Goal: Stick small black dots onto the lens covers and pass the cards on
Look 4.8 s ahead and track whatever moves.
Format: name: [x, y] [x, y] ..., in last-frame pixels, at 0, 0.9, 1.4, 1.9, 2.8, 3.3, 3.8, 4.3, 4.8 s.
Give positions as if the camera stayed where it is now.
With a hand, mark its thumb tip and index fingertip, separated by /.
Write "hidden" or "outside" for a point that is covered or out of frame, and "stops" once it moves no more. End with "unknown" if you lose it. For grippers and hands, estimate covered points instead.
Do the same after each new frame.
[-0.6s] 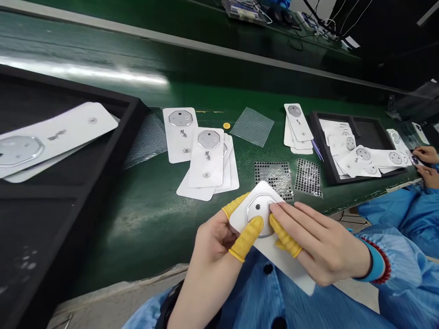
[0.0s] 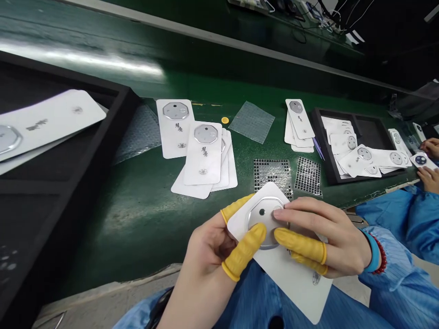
white phone back cover card: [279, 250] [273, 245] [264, 213] [214, 215] [262, 222] [234, 215] [281, 222] [286, 225] [289, 231]
clear sheet of black dot stickers: [273, 177] [273, 177] [273, 177] [272, 178] [269, 186] [284, 181] [300, 170] stops
left hand: [274, 231]/[270, 195] [274, 233]/[270, 211] [256, 203]/[249, 186] [217, 197]/[207, 173] [267, 187]/[261, 199] [235, 190]/[190, 167] [274, 220]/[270, 196] [276, 227]/[284, 209] [279, 236]/[278, 217]
right hand: [302, 255]/[279, 240] [298, 253]/[275, 237] [282, 219]/[289, 176] [280, 188]/[275, 180] [268, 197]/[261, 199] [289, 175]/[283, 176] [286, 207]/[282, 203] [288, 209]/[305, 179] [291, 226]/[288, 171]

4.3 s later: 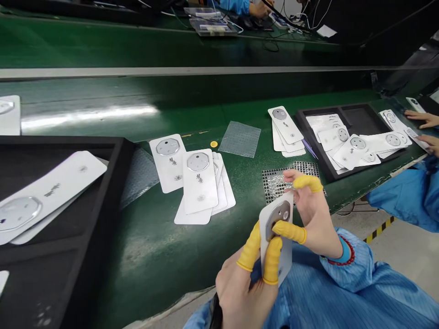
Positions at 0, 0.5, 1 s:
left hand: [272, 242]/[273, 224] [276, 251]/[271, 233] [278, 248]/[280, 226]
right hand: [275, 225]/[289, 190] [279, 242]/[272, 185] [283, 242]/[279, 188]

